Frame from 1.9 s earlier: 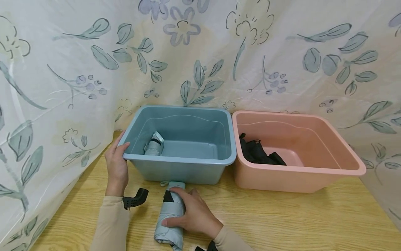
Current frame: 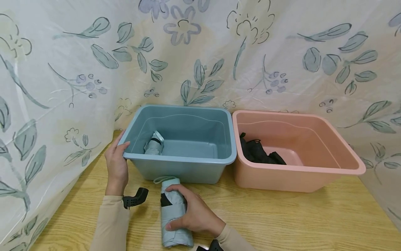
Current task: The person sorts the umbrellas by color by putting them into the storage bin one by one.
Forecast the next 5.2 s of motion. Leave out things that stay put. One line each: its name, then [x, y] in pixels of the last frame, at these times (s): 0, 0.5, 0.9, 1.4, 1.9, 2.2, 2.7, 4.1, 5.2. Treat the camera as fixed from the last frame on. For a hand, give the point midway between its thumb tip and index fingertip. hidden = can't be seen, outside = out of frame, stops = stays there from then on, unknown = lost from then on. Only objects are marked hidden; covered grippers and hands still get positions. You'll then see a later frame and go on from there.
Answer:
light blue folded umbrella: [175, 213] [174, 212] [175, 212] [179, 205] [183, 149] [179, 128] [170, 124] [164, 144] [165, 144]
right hand: [166, 208] [164, 209] [165, 207] [172, 197] [176, 139] [172, 116] [166, 111] [159, 136] [159, 134]

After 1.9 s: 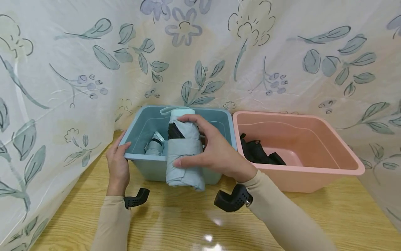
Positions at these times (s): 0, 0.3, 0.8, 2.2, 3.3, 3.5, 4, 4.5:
light blue folded umbrella: [185, 150] [181, 129] [172, 125] [164, 145] [166, 145] stops
right hand: [178, 139] [174, 116] [167, 112] [159, 137] [160, 134] [159, 131] [165, 126] unknown

